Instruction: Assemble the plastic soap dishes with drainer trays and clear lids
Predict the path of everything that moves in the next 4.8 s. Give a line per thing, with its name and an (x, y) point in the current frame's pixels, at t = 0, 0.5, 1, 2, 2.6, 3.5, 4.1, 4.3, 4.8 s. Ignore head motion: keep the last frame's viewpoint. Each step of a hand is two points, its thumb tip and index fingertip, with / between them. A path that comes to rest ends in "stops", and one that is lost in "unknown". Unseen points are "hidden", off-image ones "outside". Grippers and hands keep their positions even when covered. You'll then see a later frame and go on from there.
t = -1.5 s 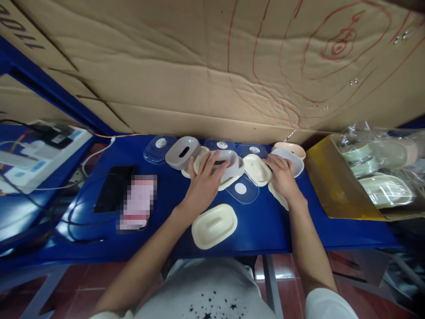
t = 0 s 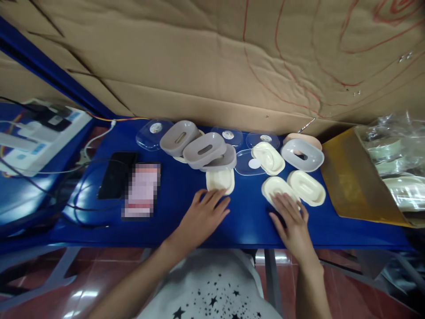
grey drainer tray: (222, 159) (222, 159) (221, 176) (216, 215) (218, 219) (215, 210) (223, 208) (224, 207) (218, 214)
cream soap dish base: (220, 180) (223, 220) (209, 219) hidden hidden hidden hidden hidden hidden
cream soap dish base: (280, 192) (284, 200) stops
clear lid with sticker: (249, 162) (249, 162) (249, 162) (249, 162) (249, 162) (239, 207) (224, 206) (225, 205) (219, 212)
left hand: (229, 212)/(233, 201) (221, 244)/(228, 226) (206, 225)/(204, 210) (202, 234)/(204, 233) (201, 236)/(205, 237) (228, 235)/(227, 222) (215, 228)/(219, 215) (217, 227)/(220, 214) (207, 221)/(212, 209)
right hand: (271, 214)/(270, 197) (235, 213)/(221, 206) (236, 191)/(228, 184) (235, 233)/(224, 230) (232, 238)/(225, 237) (264, 227)/(251, 207) (241, 222)/(234, 210) (242, 222)/(236, 209) (238, 233)/(232, 218)

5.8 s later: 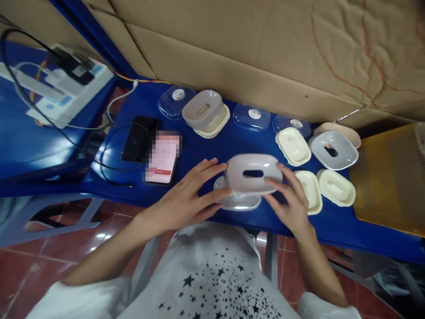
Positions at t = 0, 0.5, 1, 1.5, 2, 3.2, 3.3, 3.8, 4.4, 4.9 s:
grey drainer tray: (236, 197) (213, 155) (205, 143) stops
grey drainer tray: (253, 174) (266, 155) (266, 155) (249, 179) (234, 184) (236, 192) (228, 194) (248, 195) stops
cream soap dish base: (309, 191) (304, 187) (243, 197) (232, 191) hidden hidden hidden hidden hidden hidden
clear lid with sticker: (236, 197) (213, 154) (205, 142) stops
clear lid with sticker: (252, 117) (252, 117) (252, 117) (252, 117) (252, 117) (243, 120) (244, 140) (256, 192) (250, 195) (250, 196)
left hand: (219, 204)/(230, 194) (208, 172)/(216, 154) (242, 215)/(248, 207) (236, 205)/(240, 189) (220, 201)/(228, 189) (223, 206)/(228, 199) (214, 207)/(220, 201) (235, 211)/(237, 196) (234, 214)/(240, 205) (231, 208)/(240, 208)
right hand: (266, 191)/(267, 178) (284, 183)/(289, 170) (267, 208)/(259, 196) (260, 200)/(253, 189) (250, 205)/(237, 196) (245, 146)/(244, 128) (245, 162)/(243, 149) (263, 219)/(262, 201) (256, 219)/(252, 207) (255, 220)/(256, 215)

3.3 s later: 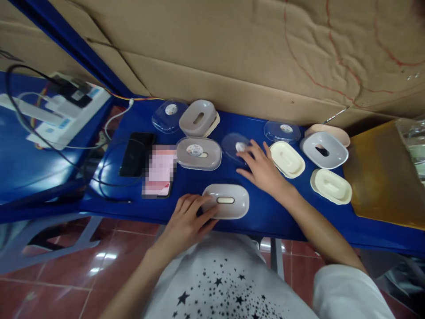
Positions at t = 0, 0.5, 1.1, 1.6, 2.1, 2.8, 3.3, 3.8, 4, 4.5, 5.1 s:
grey drainer tray: (226, 201) (245, 201) (245, 202) (246, 202) (252, 151) (244, 130) (239, 124) stops
grey drainer tray: (324, 150) (324, 150) (324, 150) (324, 150) (324, 150) (324, 150) (324, 150) (322, 148) (318, 150) (259, 204) (242, 195)
cream soap dish base: (287, 159) (287, 159) (287, 159) (287, 159) (287, 158) (286, 155) (244, 202) (255, 209) (257, 203) hidden hidden
clear lid with sticker: (238, 147) (253, 197) (247, 200) (247, 201) (253, 149) (245, 128) (239, 121) stops
clear lid with sticker: (282, 131) (282, 131) (282, 131) (282, 131) (282, 131) (282, 131) (283, 132) (266, 158) stops
left hand: (213, 215)/(219, 208) (234, 217)/(234, 202) (233, 220)/(238, 211) (230, 215)/(238, 214) (239, 174)/(253, 160) (239, 147)/(250, 131) (237, 219)/(244, 202) (242, 221)/(253, 209) (245, 218)/(257, 206) (237, 217)/(244, 214) (227, 211)/(229, 205)
right hand: (241, 168)/(238, 156) (262, 223)/(259, 205) (255, 224)/(250, 213) (255, 225)/(255, 220) (274, 165)/(273, 151) (272, 164)/(275, 146) (280, 156)/(275, 140) (312, 162)/(325, 144) (308, 169)/(319, 154) (267, 227)/(273, 224) (272, 186)/(274, 166)

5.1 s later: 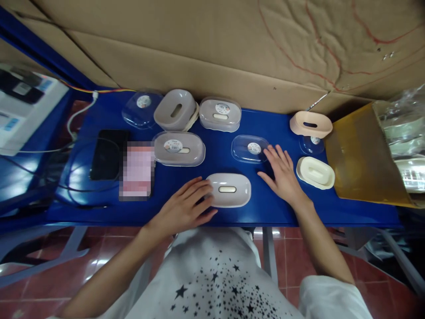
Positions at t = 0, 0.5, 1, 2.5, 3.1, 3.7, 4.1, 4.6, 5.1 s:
grey drainer tray: (228, 190) (225, 192) (223, 196) (259, 128) stops
peach drainer tray: (311, 124) (311, 124) (311, 124) (311, 124) (289, 150) (229, 187) (230, 190) (230, 189) (226, 190)
cream soap dish base: (315, 173) (315, 173) (315, 173) (232, 191) (232, 188) hidden hidden hidden hidden
clear lid with sticker: (250, 149) (227, 186) (225, 194) (260, 126) stops
clear lid with sticker: (311, 144) (311, 144) (311, 144) (304, 154) (296, 159) (286, 165) (286, 165) (284, 163) (228, 190)
left hand: (214, 207)/(216, 201) (218, 212)/(224, 189) (211, 215)/(214, 199) (215, 212)/(230, 209) (220, 211)/(224, 199) (214, 206)/(219, 201) (211, 205)/(219, 207) (214, 207)/(222, 205) (214, 210)/(223, 203)
right hand: (259, 178)/(260, 157) (247, 201)/(243, 185) (239, 213)/(232, 200) (297, 158)/(306, 146) (282, 169)/(279, 159) (246, 208)/(234, 201) (247, 210)/(237, 206) (271, 181)/(278, 164) (233, 212)/(228, 196)

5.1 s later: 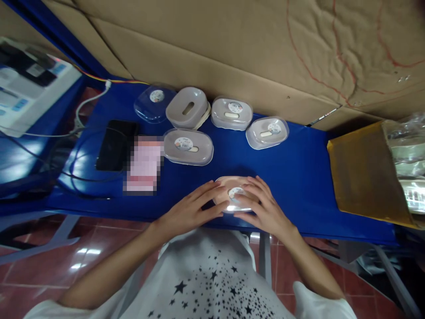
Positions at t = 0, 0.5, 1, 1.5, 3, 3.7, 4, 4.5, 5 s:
grey drainer tray: (187, 108) (187, 108) (187, 108) (187, 108) (245, 186) (263, 172) (234, 183) (230, 184) (257, 180)
peach drainer tray: (234, 193) (232, 191) (233, 191) (267, 182) (308, 144) stops
cream soap dish base: (204, 116) (204, 116) (204, 116) (204, 116) (211, 159) (213, 173) (214, 184) hidden hidden
clear lid with sticker: (236, 193) (234, 190) (234, 190) (269, 181) (309, 142) stops
clear lid with sticker: (153, 104) (153, 104) (153, 104) (153, 104) (153, 104) (153, 104) (153, 104) (153, 104) (175, 108)
left hand: (218, 211)/(228, 205) (219, 207)/(228, 198) (218, 207)/(225, 198) (204, 186)/(211, 169) (208, 182)/(213, 170) (205, 190)/(208, 186) (218, 200)/(224, 188) (211, 195)/(216, 183) (181, 123)/(173, 104)
right hand: (237, 214)/(234, 198) (233, 210)/(230, 193) (237, 208)/(229, 195) (271, 197)/(268, 183) (260, 202)/(253, 196) (271, 193)/(268, 186) (253, 203)/(246, 198) (246, 202)/(235, 198) (272, 201)/(265, 190)

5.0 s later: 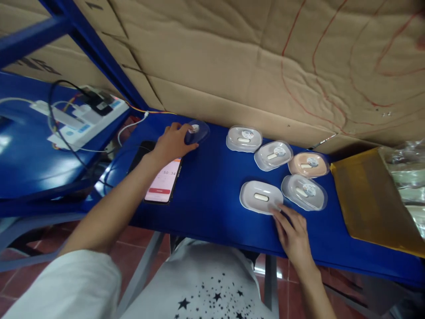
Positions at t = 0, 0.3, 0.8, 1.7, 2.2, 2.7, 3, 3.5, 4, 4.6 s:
grey drainer tray: (261, 198) (222, 166) (222, 166) (213, 188) (245, 209) (236, 199) (219, 169) (201, 134) stops
grey drainer tray: (304, 193) (304, 193) (304, 193) (304, 193) (304, 193) (304, 193) (304, 193) (315, 191) (322, 195) (322, 195)
grey drainer tray: (244, 139) (244, 139) (244, 139) (244, 139) (244, 139) (244, 139) (244, 139) (252, 139) (242, 155) (243, 155)
grey drainer tray: (274, 156) (274, 156) (274, 156) (274, 156) (274, 156) (274, 156) (274, 156) (274, 156) (273, 159) (273, 195)
clear lid with sticker: (305, 191) (305, 191) (305, 191) (305, 191) (305, 191) (305, 191) (305, 191) (316, 190) (323, 194) (323, 194)
clear lid with sticker: (245, 137) (245, 137) (245, 137) (245, 137) (245, 137) (245, 137) (245, 137) (252, 138) (241, 152) (237, 138)
clear lid with sticker: (193, 133) (200, 147) (233, 203) (258, 206) (248, 208) (238, 197) (220, 167) (201, 131) stops
left hand: (196, 145)/(192, 130) (196, 154)/(193, 148) (220, 221)/(226, 212) (206, 203)/(212, 197) (235, 225)/(238, 201) (229, 216)/(228, 195) (214, 180)/(209, 164) (243, 154)/(250, 135) (239, 148)/(241, 138) (238, 164)/(243, 158)
right hand: (277, 220)/(268, 208) (246, 199)/(244, 179) (247, 223)/(244, 206) (259, 221)/(262, 202) (255, 227)/(260, 207) (238, 216)/(242, 191) (277, 201)/(289, 181) (314, 206)/(324, 188) (277, 168)/(270, 152) (267, 181)/(267, 170)

